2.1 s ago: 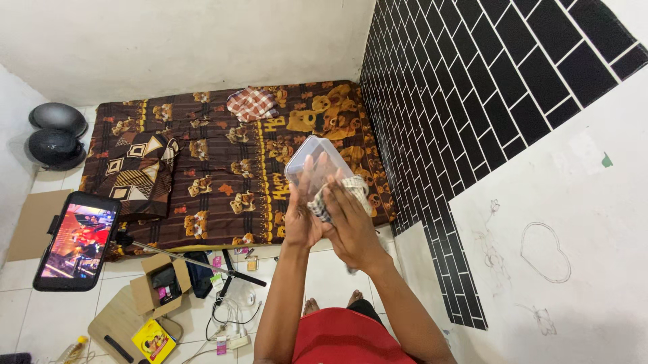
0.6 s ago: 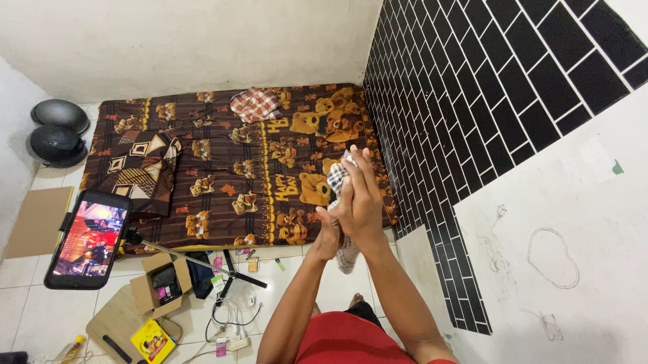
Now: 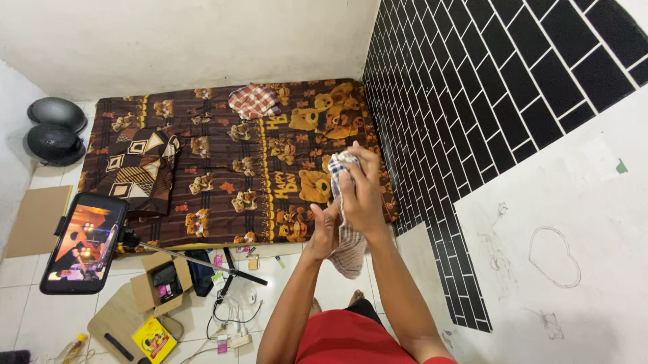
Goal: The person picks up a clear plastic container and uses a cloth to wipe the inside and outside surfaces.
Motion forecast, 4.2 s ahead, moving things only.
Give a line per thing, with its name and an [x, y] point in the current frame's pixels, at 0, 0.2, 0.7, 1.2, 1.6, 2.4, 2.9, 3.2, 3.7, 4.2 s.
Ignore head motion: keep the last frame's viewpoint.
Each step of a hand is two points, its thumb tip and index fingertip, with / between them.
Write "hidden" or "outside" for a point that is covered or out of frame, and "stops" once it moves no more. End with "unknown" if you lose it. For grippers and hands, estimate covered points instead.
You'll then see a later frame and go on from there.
clear plastic container: [342, 188] [342, 185] [343, 194] [322, 177] [343, 179] [378, 156] [386, 160] [389, 169] [372, 165] [373, 173]
white checkered cloth: [346, 212] [339, 200] [354, 220] [342, 206] [355, 197] [396, 178] [414, 197] [413, 198] [399, 168] [380, 186]
left hand: [310, 204]/[357, 190] [310, 204]/[355, 193] [316, 205]/[357, 191] [303, 189]/[312, 154] [330, 184]/[348, 160] [358, 163]/[364, 135] [361, 173]/[373, 145] [371, 184]/[392, 161] [335, 179]/[377, 165] [340, 197]/[383, 178]
right hand: [344, 174]/[337, 164] [339, 188]/[338, 176] [350, 169]/[346, 159] [341, 211]/[339, 181] [360, 192]/[367, 149] [388, 202]/[377, 185] [422, 174]/[426, 145] [424, 160]/[422, 134] [366, 185]/[372, 150] [378, 167]/[377, 145]

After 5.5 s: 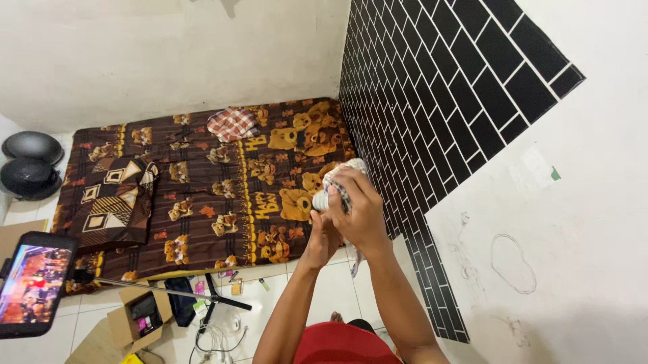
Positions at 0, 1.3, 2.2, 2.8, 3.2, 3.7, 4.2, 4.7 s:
clear plastic container: [334, 195] [300, 183] [321, 189] [308, 185] [308, 196] [300, 193] [310, 192] [296, 184]
white checkered cloth: [342, 192] [324, 200] [342, 220] [330, 198] [319, 193] [319, 199] [323, 191] [317, 205]
left hand: [309, 209]/[352, 215] [277, 190]/[282, 160] [298, 204]/[321, 179] [289, 198]/[308, 181] [287, 195]/[310, 178] [271, 191]/[292, 169] [298, 197]/[314, 181] [269, 192]/[286, 166]
right hand: [333, 187]/[333, 180] [318, 244]/[313, 203] [352, 188]/[346, 183] [302, 230]/[307, 194] [313, 215]/[317, 176] [312, 230]/[312, 194] [296, 227]/[308, 175] [305, 237]/[312, 197]

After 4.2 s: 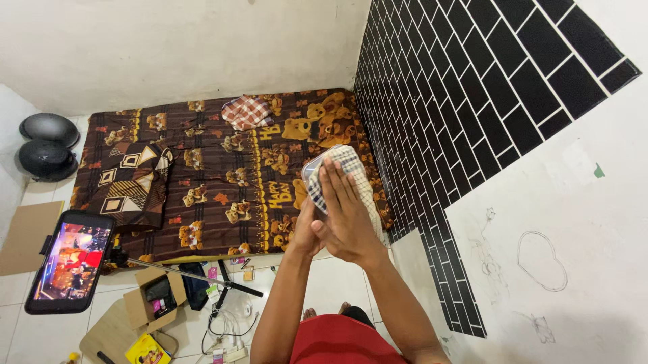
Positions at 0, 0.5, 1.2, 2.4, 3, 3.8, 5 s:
clear plastic container: [326, 185] [313, 177] [322, 182] [323, 188] [324, 186] [316, 181] [311, 183]
white checkered cloth: [343, 185] [335, 199] [339, 188] [338, 185] [336, 190] [326, 194] [339, 198]
left hand: [314, 190]/[330, 174] [287, 185]/[304, 159] [306, 195]/[326, 177] [310, 199]/[333, 181] [311, 193]/[332, 178] [282, 197]/[318, 176] [280, 191]/[288, 162]
right hand: [315, 222]/[328, 168] [323, 232]/[330, 191] [324, 224]/[330, 168] [338, 206]/[341, 158] [325, 223]/[329, 168] [306, 230]/[311, 185] [340, 228]/[344, 186]

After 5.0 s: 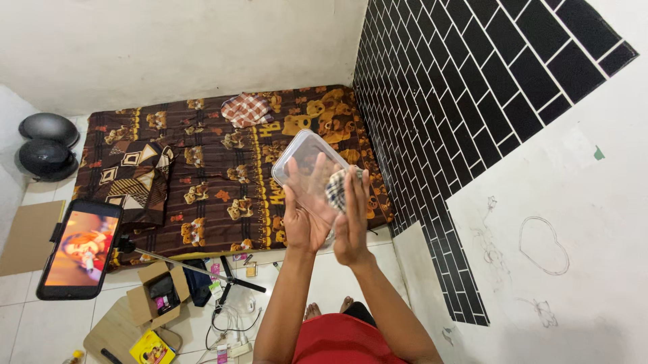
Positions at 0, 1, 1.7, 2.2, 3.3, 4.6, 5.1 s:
clear plastic container: [314, 177] [340, 193] [324, 187] [320, 186] [320, 185] [317, 178] [317, 173]
left hand: [283, 186]/[291, 156] [333, 203]/[349, 200] [294, 188]/[328, 169] [301, 191]/[330, 172] [301, 189]/[325, 167] [299, 184]/[320, 160] [300, 180]/[324, 162]
right hand: [344, 221]/[347, 179] [338, 197]/[327, 183] [336, 218]/[342, 174] [334, 217]/[336, 163] [334, 202]/[345, 157] [322, 207]/[332, 160] [314, 214]/[320, 165]

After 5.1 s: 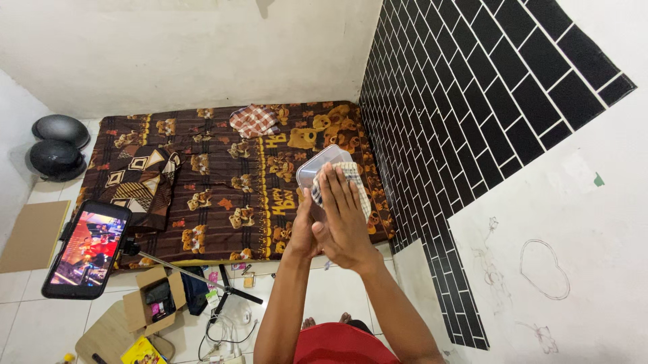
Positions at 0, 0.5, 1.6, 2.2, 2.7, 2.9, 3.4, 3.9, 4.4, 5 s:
clear plastic container: [323, 183] [327, 190] [340, 195] [345, 174] [349, 170] [355, 179] [345, 169] [342, 163] [338, 176] [345, 175]
white checkered cloth: [343, 191] [345, 201] [357, 201] [368, 183] [375, 184] [379, 187] [364, 181] [336, 175] [340, 217] [338, 156]
left hand: [306, 189]/[330, 172] [313, 193]/[339, 175] [323, 190]/[352, 173] [323, 183]/[348, 168] [325, 181]/[346, 158] [341, 192]/[361, 171] [315, 182]/[348, 166] [304, 185]/[343, 159] [312, 190]/[345, 174] [319, 181]/[363, 176]
right hand: [318, 223]/[327, 174] [336, 205]/[348, 158] [353, 209]/[360, 160] [338, 229]/[342, 179] [353, 230]/[353, 182] [359, 207]/[362, 159] [350, 209]/[357, 158] [313, 179]/[334, 139] [359, 147]/[339, 134] [369, 193]/[345, 164]

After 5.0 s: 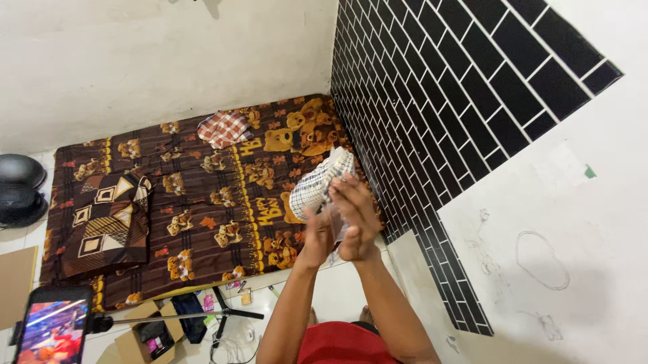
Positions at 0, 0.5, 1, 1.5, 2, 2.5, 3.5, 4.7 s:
clear plastic container: [331, 197] [341, 171] [358, 173] [374, 173] [393, 184] [389, 199] [332, 206] [320, 193]
white checkered cloth: [322, 187] [362, 192] [377, 179] [410, 191] [413, 226] [415, 201] [342, 199] [341, 208]
left hand: [305, 210]/[350, 195] [293, 203]/[335, 159] [315, 197]/[362, 164] [340, 182]/[337, 153] [375, 203]/[389, 176] [366, 208]/[372, 182] [302, 195]/[329, 178] [291, 195]/[308, 166]
right hand: [360, 225]/[330, 192] [368, 239]/[347, 202] [377, 226]/[359, 178] [412, 236]/[406, 191] [429, 183]/[417, 163] [438, 177]/[409, 150] [337, 233]/[323, 179] [335, 249]/[318, 201]

